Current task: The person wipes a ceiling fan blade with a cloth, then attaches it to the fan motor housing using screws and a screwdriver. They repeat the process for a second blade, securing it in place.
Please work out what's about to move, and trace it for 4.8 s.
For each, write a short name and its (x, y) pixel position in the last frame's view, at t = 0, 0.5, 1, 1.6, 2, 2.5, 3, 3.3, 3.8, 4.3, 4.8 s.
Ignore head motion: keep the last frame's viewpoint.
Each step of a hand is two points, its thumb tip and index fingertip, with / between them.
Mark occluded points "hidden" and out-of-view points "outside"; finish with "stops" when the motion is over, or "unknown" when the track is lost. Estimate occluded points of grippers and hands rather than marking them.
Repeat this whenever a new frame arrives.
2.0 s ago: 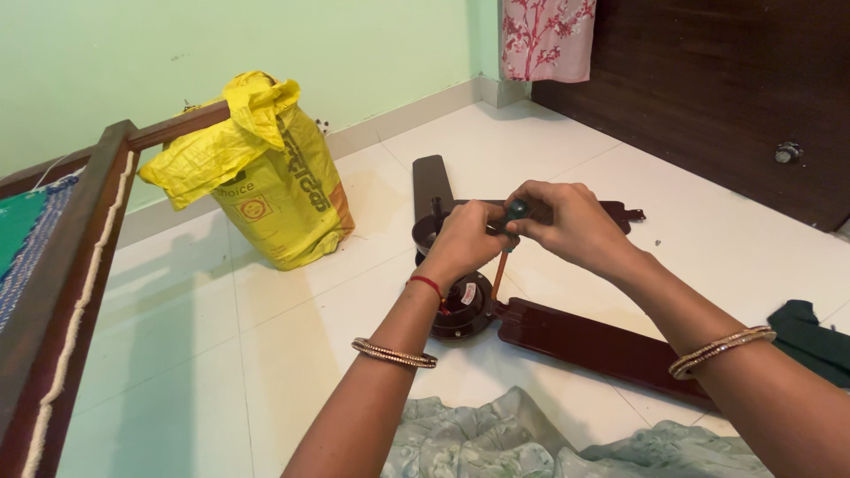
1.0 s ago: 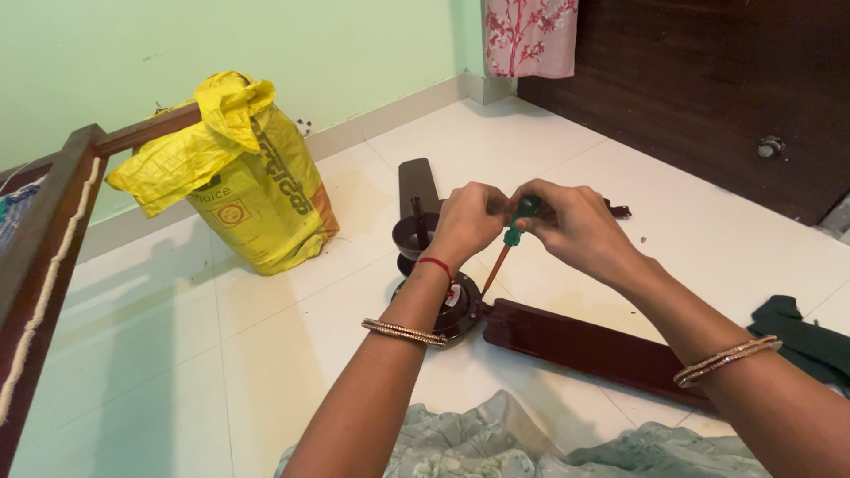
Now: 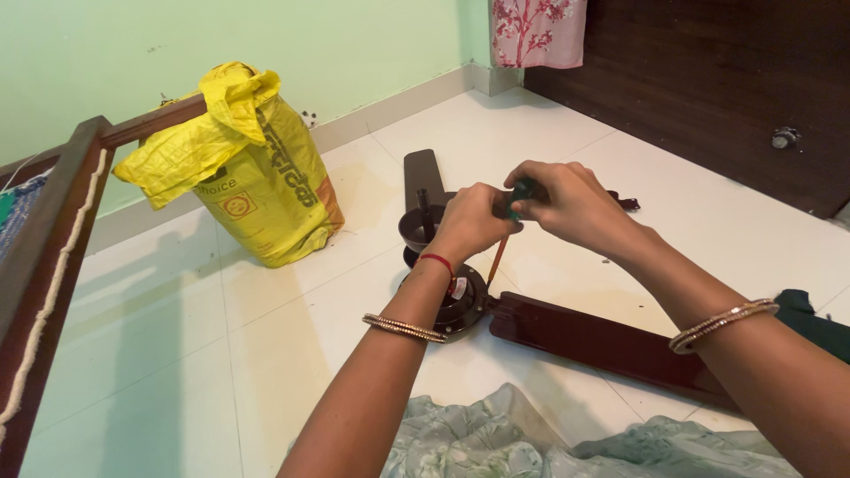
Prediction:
orange screwdriver with green handle: (503, 242) (501, 237) (507, 240) (712, 232) (707, 279) (667, 294) (655, 288) stops
left hand: (519, 229)/(512, 221) (521, 217)/(499, 217) (532, 216)/(513, 215) (649, 239)/(646, 221) (651, 268)/(651, 258) (621, 287)/(626, 283) (610, 293)/(608, 282) (538, 282)/(535, 271) (438, 305)/(419, 303) (455, 311)/(413, 281) (460, 316)/(416, 279)
right hand: (515, 208)/(513, 190) (516, 196)/(502, 185) (520, 206)/(518, 189) (782, 198)/(795, 192) (791, 270)/(791, 273) (751, 307)/(752, 302) (736, 312)/(728, 291) (666, 290)/(659, 280) (512, 296)/(508, 287) (506, 307)/(499, 303) (490, 309)/(485, 305)

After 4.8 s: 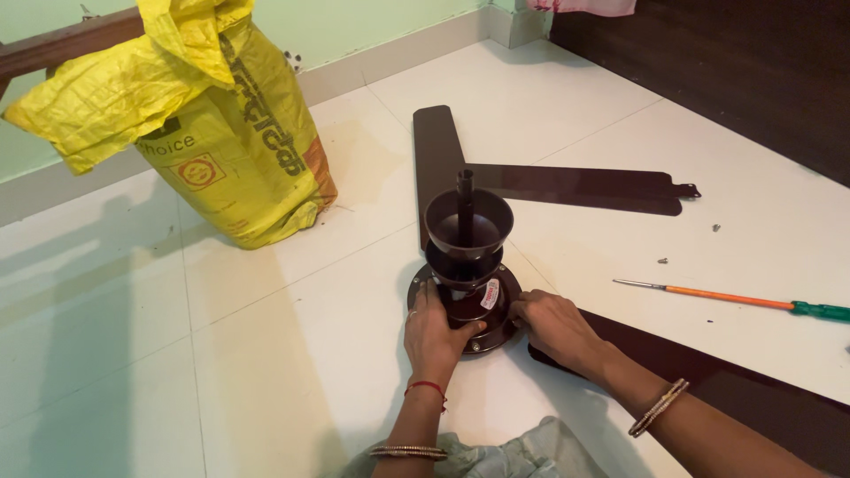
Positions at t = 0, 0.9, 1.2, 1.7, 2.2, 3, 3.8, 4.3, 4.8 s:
right hand: (525, 323)/(517, 317) (529, 321)/(510, 307) (521, 314)/(521, 309) (536, 322)/(519, 317) (531, 327)/(519, 316) (526, 304)/(522, 298) (520, 303)/(525, 303) (528, 300)/(523, 298) (529, 309)/(533, 288)

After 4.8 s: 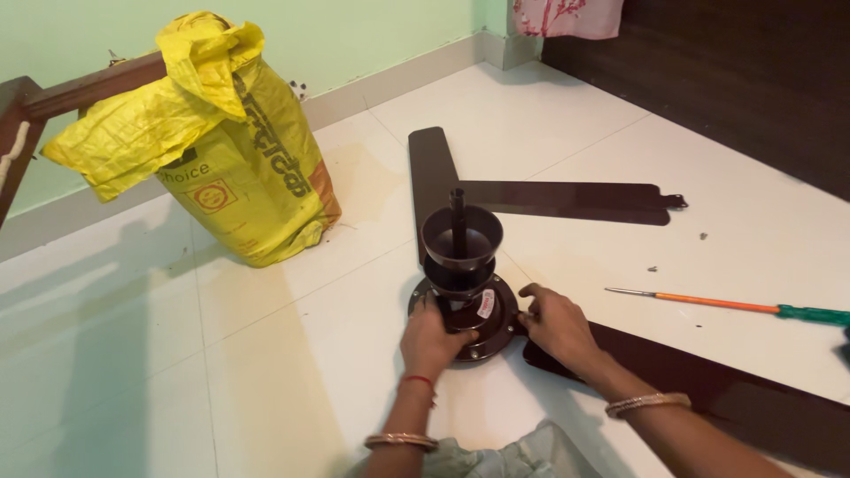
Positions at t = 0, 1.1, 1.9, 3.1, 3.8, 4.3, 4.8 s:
brown ceiling fan motor with two attached blades: (462, 311) (465, 322) (483, 312) (552, 308) (468, 329) (456, 325) (461, 321)
left hand: (472, 339)/(429, 291) (422, 288)/(426, 294) (430, 294)/(437, 295) (486, 323)/(484, 321) (438, 369)/(430, 371) (436, 361)/(421, 360) (446, 358)/(432, 359)
right hand: (524, 319)/(527, 300) (490, 347)/(511, 348) (521, 339)/(534, 327) (632, 310)/(614, 304) (526, 298)/(512, 293) (496, 289)/(487, 283) (492, 283)/(485, 276)

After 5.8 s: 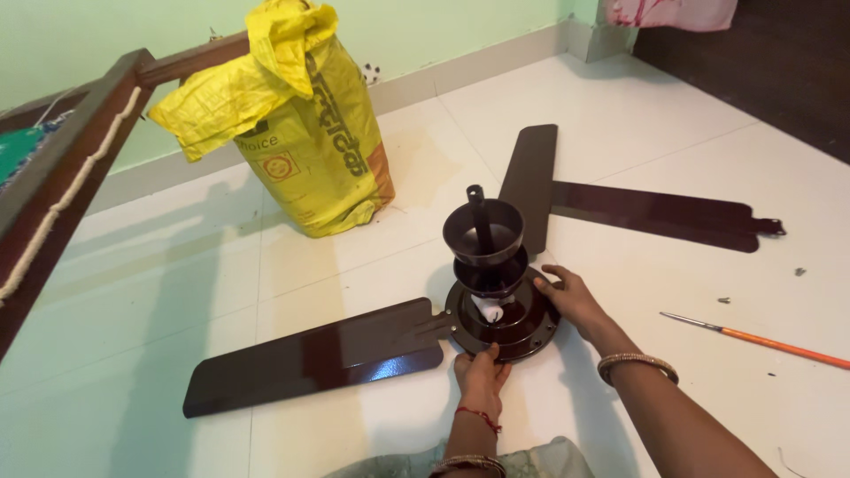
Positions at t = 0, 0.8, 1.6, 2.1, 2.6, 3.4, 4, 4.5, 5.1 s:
separate brown fan blade: (644, 212) (644, 212) (628, 212) (692, 221) outside outside (793, 281) (781, 275) (742, 248)
left hand: (496, 347)/(485, 346) (649, 341)/(619, 317) (657, 290)/(646, 212) (653, 285)/(646, 214) (720, 259)/(684, 179) outside outside/(838, 236) (833, 217)/(813, 229) (769, 171)/(744, 151)
right hand: (536, 281)/(544, 270) (763, 342)/(767, 321) (756, 223)/(786, 221) outside outside outside outside outside outside

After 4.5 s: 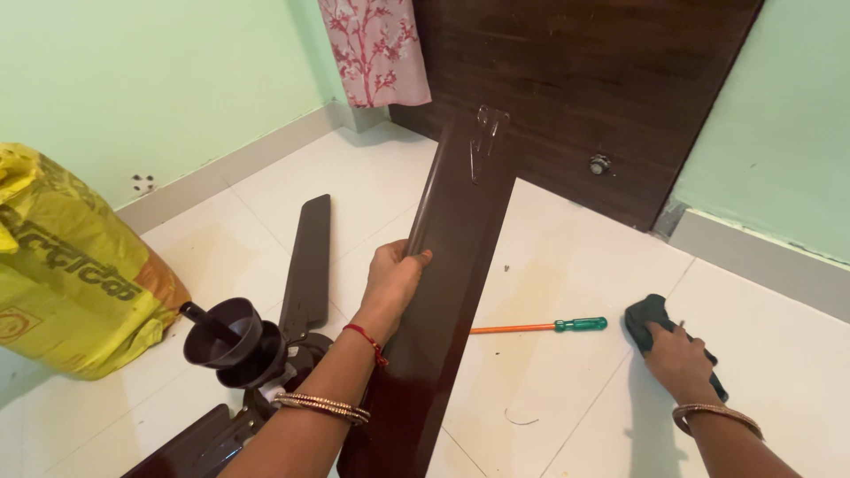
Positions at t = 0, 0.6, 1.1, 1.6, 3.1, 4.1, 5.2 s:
separate brown fan blade: (441, 292) (398, 287) (365, 262) (324, 304) (338, 276) (355, 279) (362, 294)
dark green cloth: (659, 335) (517, 241) (404, 302) (375, 250) (423, 146) (402, 313) (429, 236)
left hand: (429, 254)/(430, 262) (373, 238)/(368, 223) (319, 237)/(353, 266) (345, 276)/(339, 261) (346, 245)/(354, 232) (320, 243)/(352, 262) (331, 248)/(351, 253)
right hand: (651, 352)/(650, 323) (526, 251)/(522, 208) (371, 352)/(344, 307) (388, 280)/(343, 251) (419, 178)/(376, 130) (384, 367)/(348, 313) (396, 267)/(394, 236)

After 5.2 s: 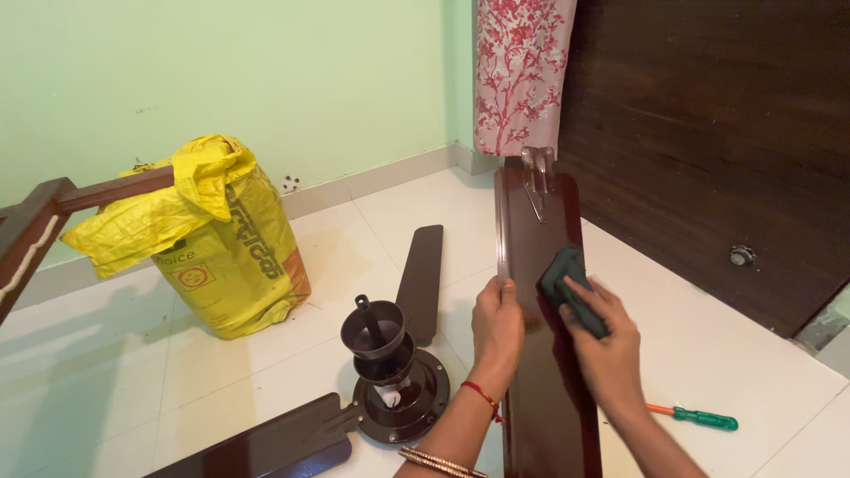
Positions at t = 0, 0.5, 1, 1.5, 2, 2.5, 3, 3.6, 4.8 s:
separate brown fan blade: (546, 332) (564, 328) (536, 314) (527, 317) (525, 318) (535, 317) (505, 296) (532, 330) (555, 317)
dark green cloth: (572, 288) (591, 278) (551, 363) (545, 383) (537, 393) (548, 360) (537, 413) (566, 333) (602, 326)
left hand: (505, 280)/(515, 289) (550, 335)/(552, 314) (487, 302)/(502, 309) (483, 294)/(508, 305) (491, 298)/(506, 292) (502, 296)/(519, 294) (475, 292)/(487, 286) (518, 315)/(518, 307) (544, 339)/(544, 343)
right hand: (568, 313)/(571, 284) (592, 297)/(589, 271) (565, 400)/(509, 355) (549, 419)/(503, 376) (572, 431)/(525, 392) (571, 390)/(528, 358) (548, 451)/(528, 419) (572, 326)/(562, 318) (603, 312)/(593, 313)

